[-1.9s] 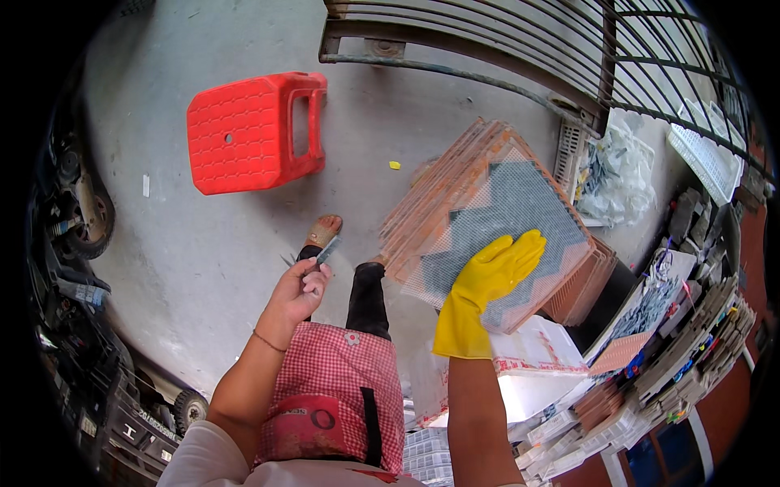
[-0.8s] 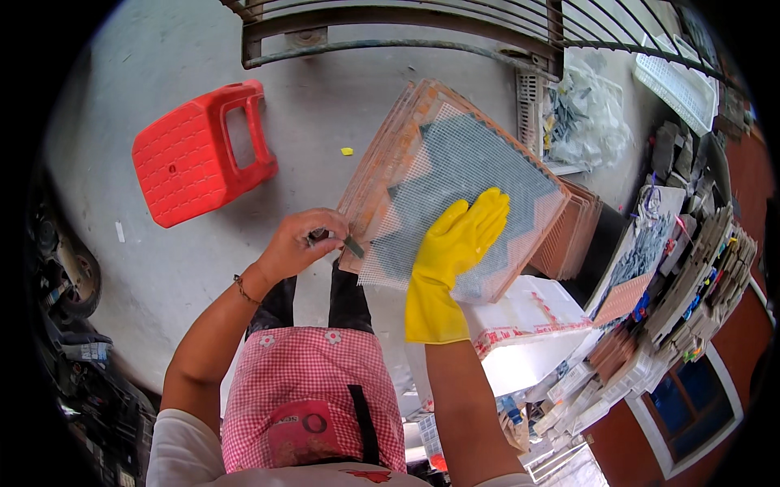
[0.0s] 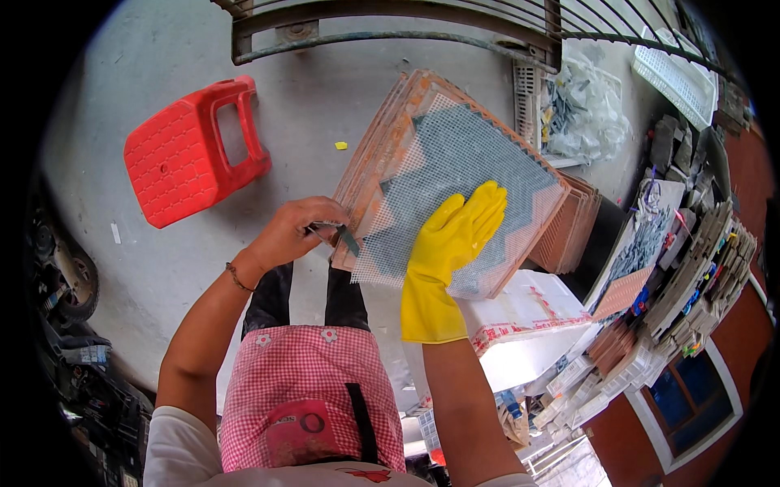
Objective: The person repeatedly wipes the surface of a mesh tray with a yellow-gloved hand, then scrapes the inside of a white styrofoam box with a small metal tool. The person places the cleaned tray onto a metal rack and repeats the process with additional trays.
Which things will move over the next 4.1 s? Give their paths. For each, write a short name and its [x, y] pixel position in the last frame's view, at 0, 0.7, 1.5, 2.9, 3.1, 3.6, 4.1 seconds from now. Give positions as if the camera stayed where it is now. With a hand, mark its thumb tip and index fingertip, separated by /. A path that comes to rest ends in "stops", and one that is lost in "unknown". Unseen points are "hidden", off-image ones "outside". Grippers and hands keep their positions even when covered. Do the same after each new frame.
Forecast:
metal tweezers: [319, 228] hidden hidden [259, 253] [253, 262] [204, 281] [275, 209]
left hand: [326, 231]/[344, 221] [327, 240]/[351, 229] [334, 246]/[357, 232] [281, 257]/[283, 249] [272, 267]/[276, 262] [225, 281]/[229, 277] [298, 199]/[304, 192]

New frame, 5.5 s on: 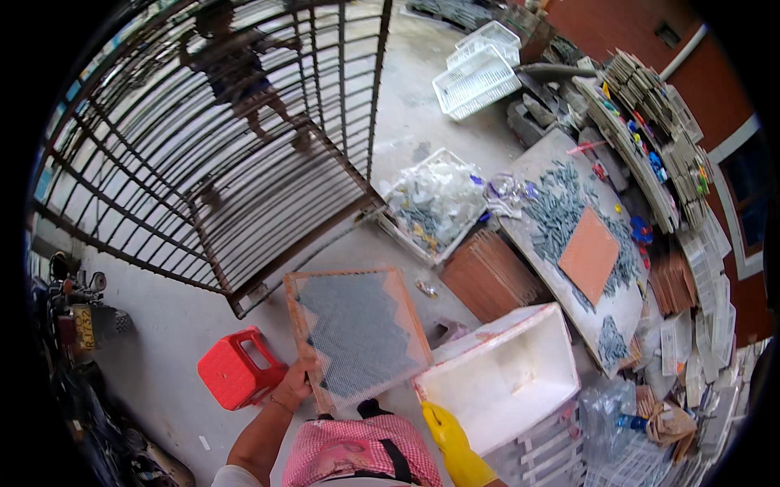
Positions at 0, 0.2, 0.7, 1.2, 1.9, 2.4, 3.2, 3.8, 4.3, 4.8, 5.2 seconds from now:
metal tweezers: hidden hidden hidden hidden hidden hidden [299, 253] [460, 401] [391, 421] [399, 416] [362, 402]
orange tray of grey tiles covered with mesh: [356, 332] [345, 323] [246, 231] [160, 190] [126, 137] [128, 129] hidden hidden hidden hidden hidden
white mesh sheet: hidden hidden hidden hidden hidden hidden hidden [511, 388] [489, 384] [486, 392] [531, 418]
left hand: [315, 364]/[314, 362] [298, 379]/[299, 374] [213, 376]/[209, 361] [142, 301]/[139, 303] [120, 151]/[124, 146] [113, 108]/[119, 115] [306, 254]/[309, 264] [457, 408]/[450, 411] [391, 429]/[386, 436] [397, 424]/[391, 431] [363, 409]/[357, 415]
right hand: [429, 415]/[428, 409] [448, 423]/[447, 413] [461, 393]/[461, 383] [435, 373]/[436, 364] [431, 380]/[434, 375] [425, 377]/[429, 374] [436, 470]/[441, 466] [494, 427]/[491, 419] [494, 349]/[510, 326] [502, 392]/[502, 389] [569, 430]/[567, 427]

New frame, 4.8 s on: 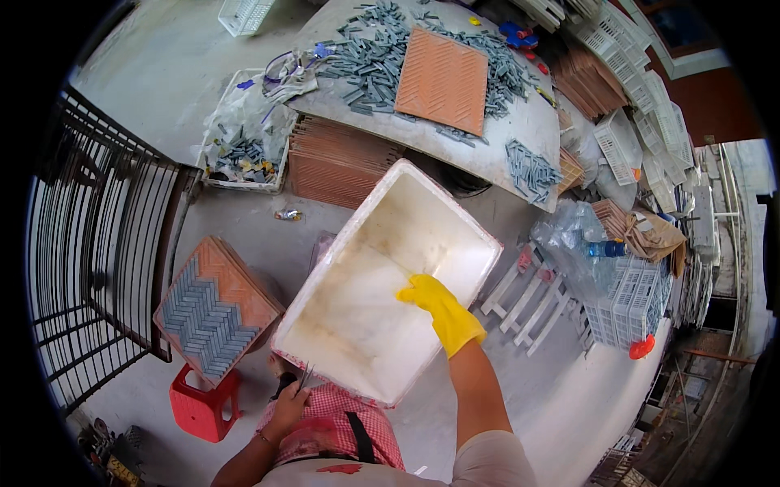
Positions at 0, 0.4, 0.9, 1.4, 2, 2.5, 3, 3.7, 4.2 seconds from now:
metal tweezers: [303, 379] [263, 384] [235, 381] [223, 393] [217, 393] [217, 399] [211, 407] [222, 415] [255, 434]
white mesh sheet: [372, 310] [416, 346] [431, 355] [419, 424] [440, 305] [321, 293] [230, 317] [205, 300] [217, 325]
left hand: [305, 389]/[306, 398] [268, 391]/[270, 398] [238, 392]/[243, 396] [227, 400]/[232, 399] [221, 398]/[227, 403] [220, 405]/[227, 410] [214, 411]/[221, 417] [226, 417]/[234, 422] [262, 440]/[269, 444]
right hand: [399, 296]/[404, 289] [484, 344]/[486, 336] [532, 411]/[528, 392] [569, 482]/[566, 456] [592, 383]/[583, 362] [508, 386]/[500, 369] [321, 339]/[315, 323] [266, 271]/[263, 268] [256, 288]/[253, 290]

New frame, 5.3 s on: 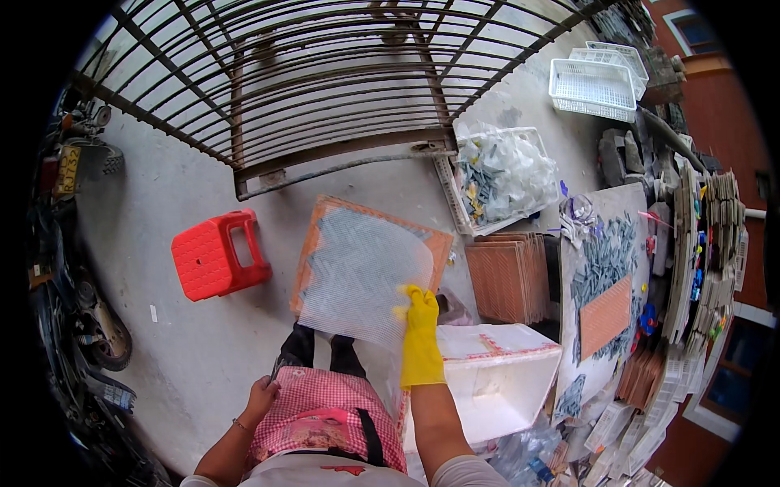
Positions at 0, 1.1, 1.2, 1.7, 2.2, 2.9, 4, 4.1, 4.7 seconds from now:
metal tweezers: [274, 370] [283, 370] [285, 369] [315, 352] [319, 337] [311, 338] [302, 340] [302, 340] [302, 349]
left hand: [276, 382]/[278, 390] [284, 380]/[286, 387] [287, 378]/[289, 385] [321, 359]/[323, 366] [321, 341]/[325, 347] [312, 345]/[315, 351] [302, 347]/[307, 354] [302, 347]/[307, 355] [302, 355]/[307, 357]
right hand: [414, 290]/[409, 289] [421, 282]/[423, 289] [422, 282]/[428, 289] [417, 287]/[422, 296] [420, 286]/[422, 295] [415, 286]/[422, 297] [362, 254]/[378, 230] [372, 249]/[391, 227] [285, 230]/[299, 202]

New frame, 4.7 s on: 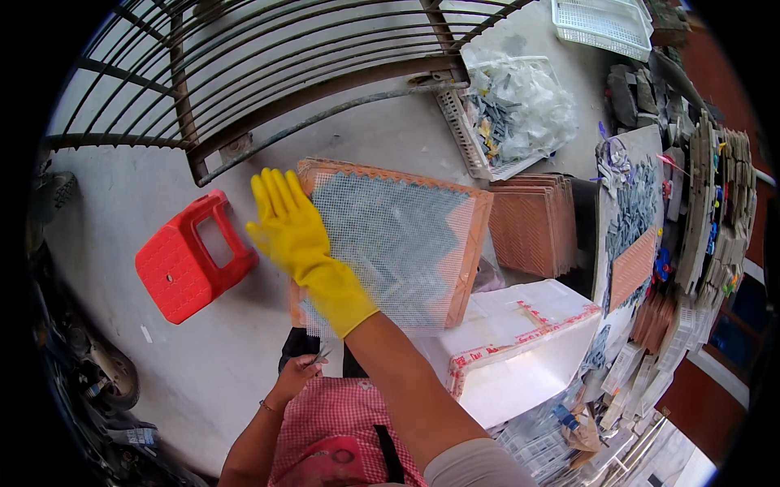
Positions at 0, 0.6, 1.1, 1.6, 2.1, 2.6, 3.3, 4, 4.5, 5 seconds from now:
metal tweezers: [317, 358] [299, 377] [296, 378] [280, 369] [281, 375] [301, 376] [292, 375] [282, 380] [274, 378] [275, 371]
left hand: [319, 366]/[325, 367] [297, 387]/[303, 390] [294, 388]/[298, 394] [280, 381]/[285, 386] [281, 386]/[285, 391] [297, 385]/[300, 392] [290, 386]/[294, 392] [284, 389]/[288, 394] [276, 389]/[281, 394] [276, 384]/[282, 388]
right hand: [261, 226]/[271, 181] [263, 294]/[259, 248] [293, 305]/[307, 265] [396, 227]/[425, 191] [377, 187]/[405, 149] [310, 303]/[326, 260] [353, 294]/[382, 263] [287, 257]/[306, 215] [352, 247]/[376, 214] [307, 293]/[317, 257]

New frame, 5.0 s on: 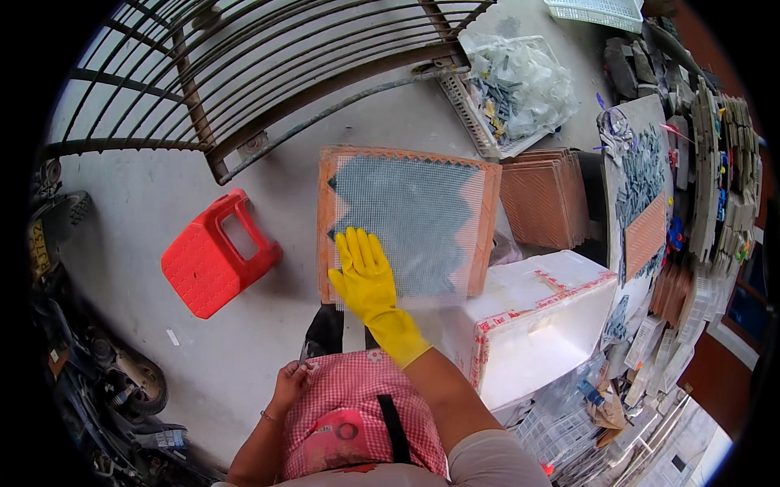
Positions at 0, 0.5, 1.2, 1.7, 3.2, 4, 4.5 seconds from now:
metal tweezers: [305, 354] [303, 361] [302, 355] [311, 353] [307, 345] [291, 340] [295, 341]
left hand: [305, 367]/[312, 371] [306, 371]/[313, 374] [303, 366]/[309, 370] [311, 363]/[315, 370] [306, 356]/[309, 362] [292, 352]/[295, 359] [297, 350]/[299, 357]
right hand: [334, 271]/[342, 236] [398, 222]/[424, 194] [379, 266]/[397, 237] [339, 268]/[361, 237] [375, 262]/[391, 231] [423, 256]/[456, 245] [403, 176]/[431, 148]

